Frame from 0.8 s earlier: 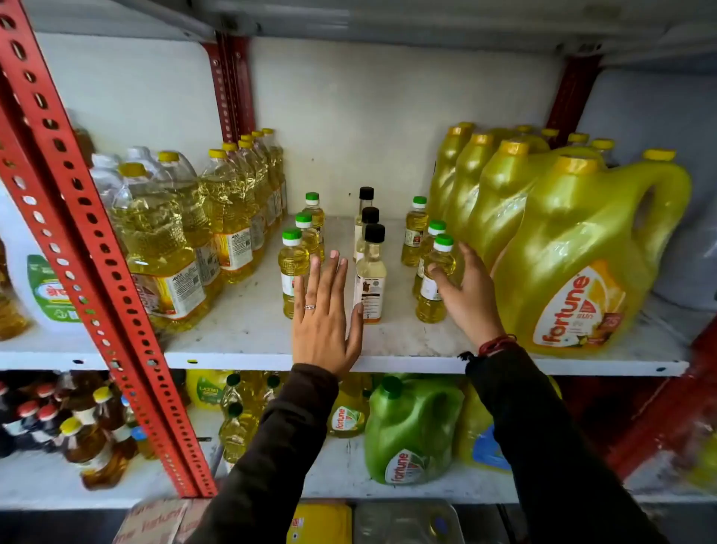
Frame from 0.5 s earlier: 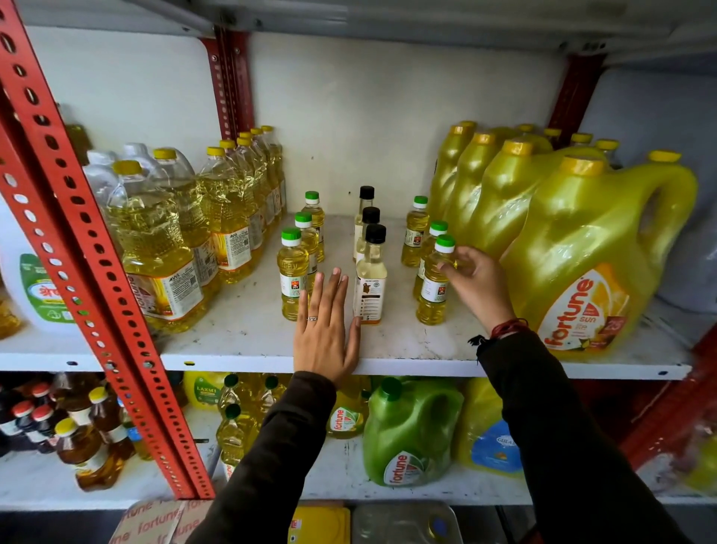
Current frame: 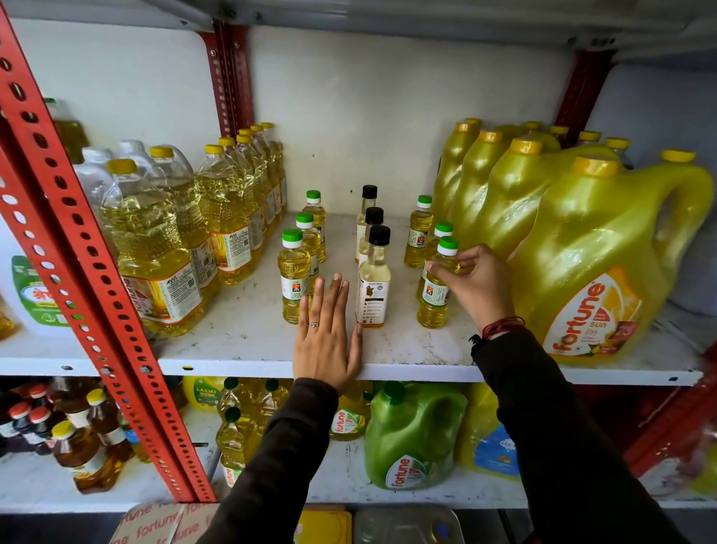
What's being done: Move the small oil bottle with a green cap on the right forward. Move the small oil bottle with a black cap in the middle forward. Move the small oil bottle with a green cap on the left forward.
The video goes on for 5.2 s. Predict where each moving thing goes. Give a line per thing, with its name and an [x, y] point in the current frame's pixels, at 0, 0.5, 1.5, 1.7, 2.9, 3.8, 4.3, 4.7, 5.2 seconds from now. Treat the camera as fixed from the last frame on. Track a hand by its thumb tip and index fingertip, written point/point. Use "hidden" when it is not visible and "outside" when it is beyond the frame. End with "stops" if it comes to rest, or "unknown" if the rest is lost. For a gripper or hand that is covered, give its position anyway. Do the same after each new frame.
small green-capped oil bottle: [437, 285] [437, 285] [459, 315] [462, 317] [464, 309] stops
small black-capped oil bottle: [374, 280] [374, 280] [374, 280] [374, 280] [369, 282] [371, 291] [375, 311] [371, 298] [371, 298]
left hand: [358, 321]/[337, 282] [357, 321]/[336, 281] [357, 321]/[335, 280] [356, 321]/[335, 279] [349, 319]/[327, 279] [347, 319]/[328, 279] [348, 320]/[328, 280] [341, 321]/[324, 280] [263, 313]/[245, 273]
right hand: [428, 263]/[454, 259] [433, 268]/[450, 258] [449, 301]/[468, 287] [451, 302]/[471, 289] [366, 263]/[380, 256] [365, 266]/[370, 265] [371, 286]/[379, 281] [359, 285]/[390, 258] [284, 261]/[311, 229]

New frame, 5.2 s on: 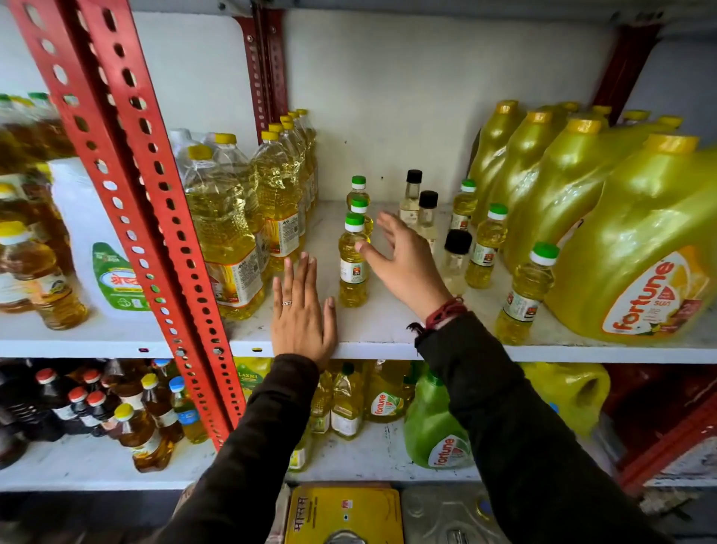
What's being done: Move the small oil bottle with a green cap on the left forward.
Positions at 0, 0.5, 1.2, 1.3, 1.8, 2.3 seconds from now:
small green-capped oil bottle: [353, 261] [354, 262] [354, 265] [354, 264] [353, 278] [354, 293]
right hand: [356, 245]/[376, 213] [341, 249]/[365, 238] [340, 248]/[363, 238] [338, 248]/[365, 237] [335, 261]/[356, 254] [334, 276]/[361, 264]

